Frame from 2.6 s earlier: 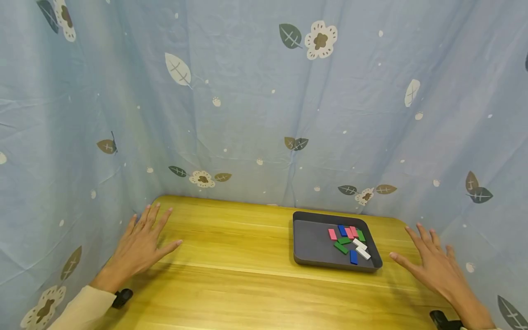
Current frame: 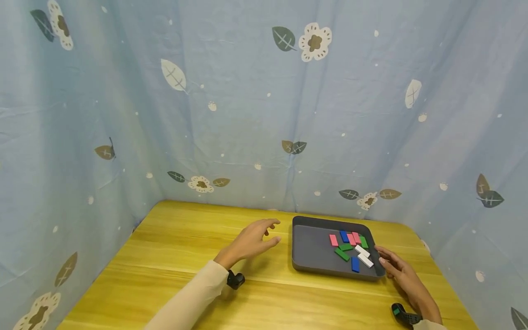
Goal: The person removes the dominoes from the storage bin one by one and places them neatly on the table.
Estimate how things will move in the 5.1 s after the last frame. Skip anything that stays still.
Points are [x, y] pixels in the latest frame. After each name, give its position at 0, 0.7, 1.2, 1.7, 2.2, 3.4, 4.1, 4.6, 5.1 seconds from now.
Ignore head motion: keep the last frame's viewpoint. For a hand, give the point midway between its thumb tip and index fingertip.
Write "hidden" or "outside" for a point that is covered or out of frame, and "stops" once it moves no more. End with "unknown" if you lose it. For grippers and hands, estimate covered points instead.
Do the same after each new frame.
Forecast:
pink domino: [333, 240] [333, 240] [335, 241] [335, 241] [336, 241] [335, 239] [316, 229] [296, 229] [272, 230]
left hand: [278, 230] [321, 233] [337, 242] [338, 247] [333, 243] [331, 240] [313, 233] [293, 232] [269, 233]

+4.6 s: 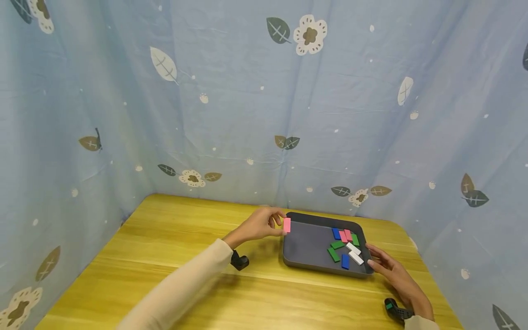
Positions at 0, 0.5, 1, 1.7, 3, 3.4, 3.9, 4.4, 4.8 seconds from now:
pink domino: [287, 225] [263, 226] [236, 226] [207, 225] [194, 227] stops
left hand: [283, 227] [259, 228] [231, 228] [204, 226] [190, 227] [190, 227] [198, 219] [227, 212] [248, 211]

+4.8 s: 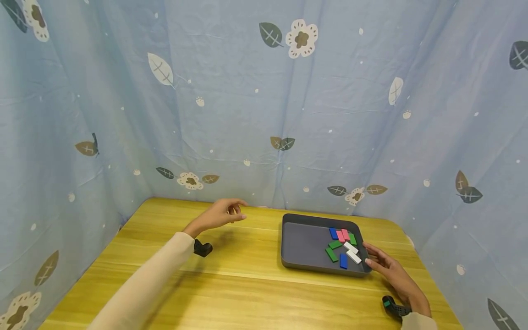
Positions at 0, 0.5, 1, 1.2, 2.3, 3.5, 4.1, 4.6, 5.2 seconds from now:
blue domino: [333, 234] [333, 234] [333, 234] [333, 234] [333, 234] [334, 234] [334, 234] [332, 233] [324, 221]
left hand: [245, 213] [277, 214] [305, 217] [314, 218] [328, 235] [332, 236] [331, 236] [329, 234] [321, 223]

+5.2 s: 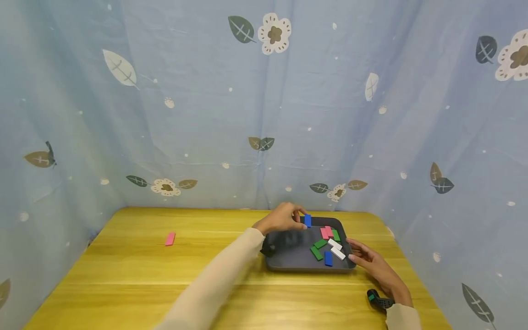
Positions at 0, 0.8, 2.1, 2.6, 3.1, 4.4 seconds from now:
blue domino: [308, 221] [286, 219] [228, 215] [208, 219] [193, 225] [181, 238]
left hand: [305, 223] [284, 221] [226, 217] [205, 221] [190, 226] [177, 237]

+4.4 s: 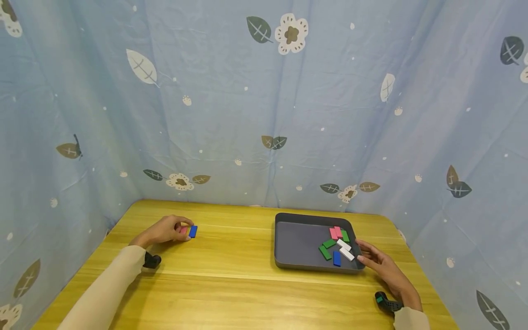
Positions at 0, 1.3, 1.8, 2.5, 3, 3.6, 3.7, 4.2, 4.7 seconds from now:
left hand: [189, 231] [241, 218] [265, 217] [301, 222] [314, 228] [321, 238] [322, 241] [324, 246] [329, 244]

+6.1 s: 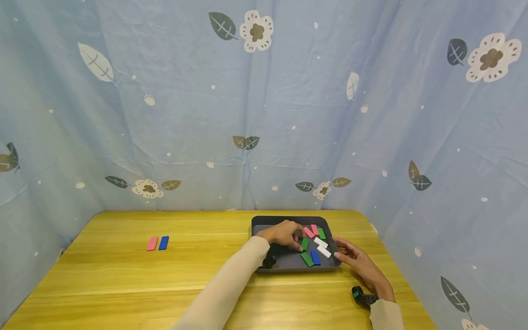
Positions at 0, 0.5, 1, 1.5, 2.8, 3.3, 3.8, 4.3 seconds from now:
green domino: [304, 244] [302, 236] [294, 230] [282, 227] [241, 221] [222, 222] [202, 227] [187, 235]
left hand: [302, 245] [299, 238] [292, 232] [279, 229] [237, 222] [218, 224] [198, 229] [183, 236]

